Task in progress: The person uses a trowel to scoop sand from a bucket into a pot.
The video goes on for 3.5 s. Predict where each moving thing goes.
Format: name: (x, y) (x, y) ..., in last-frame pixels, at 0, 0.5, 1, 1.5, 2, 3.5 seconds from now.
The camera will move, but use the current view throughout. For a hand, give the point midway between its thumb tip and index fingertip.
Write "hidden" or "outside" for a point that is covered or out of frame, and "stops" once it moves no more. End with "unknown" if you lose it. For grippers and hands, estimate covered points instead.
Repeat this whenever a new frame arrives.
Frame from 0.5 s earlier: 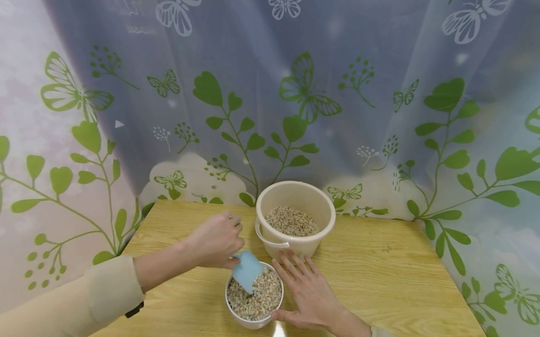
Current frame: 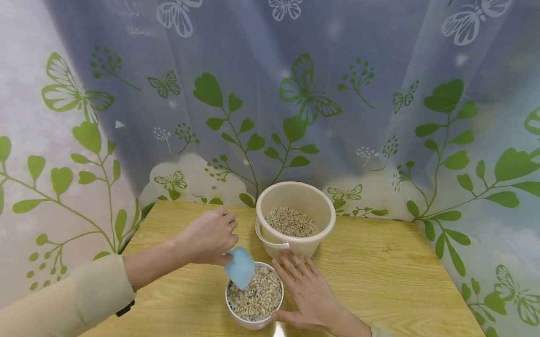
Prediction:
light blue plastic trowel: (240, 267) (238, 260) (246, 252) (261, 234) (276, 221) (290, 221)
left hand: (229, 245) (225, 240) (230, 235) (243, 220) (260, 206) (281, 207)

